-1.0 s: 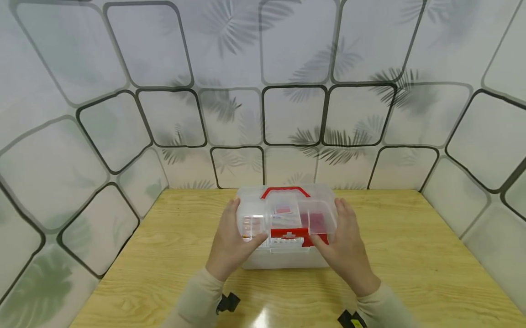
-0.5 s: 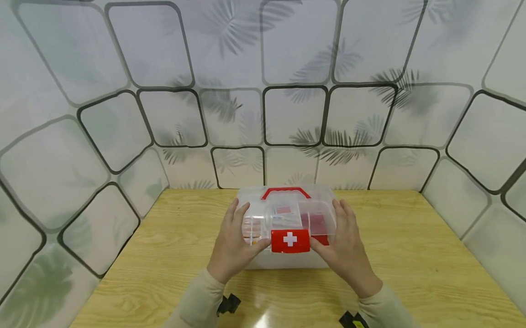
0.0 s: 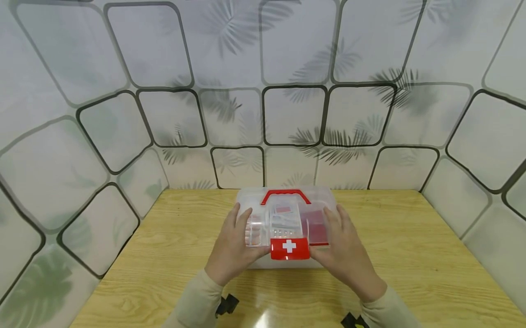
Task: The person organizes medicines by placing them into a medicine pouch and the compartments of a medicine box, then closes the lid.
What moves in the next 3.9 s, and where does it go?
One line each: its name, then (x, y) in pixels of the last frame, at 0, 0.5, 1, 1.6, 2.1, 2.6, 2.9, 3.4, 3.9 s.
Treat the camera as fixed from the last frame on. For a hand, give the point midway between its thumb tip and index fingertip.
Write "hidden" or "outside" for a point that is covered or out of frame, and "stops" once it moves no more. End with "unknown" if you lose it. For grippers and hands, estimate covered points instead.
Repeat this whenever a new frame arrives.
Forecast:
clear plastic first-aid box with red handle and latch: (286, 227) (286, 227) (286, 227) (286, 226) (286, 227) (286, 228) (286, 228) (286, 226) (287, 216)
left hand: (261, 228) (260, 231) (260, 232) (269, 232) (273, 238) (273, 236) (272, 237) (273, 235) (272, 223)
right hand: (318, 228) (314, 231) (315, 232) (315, 230) (303, 238) (302, 237) (302, 237) (303, 236) (302, 226)

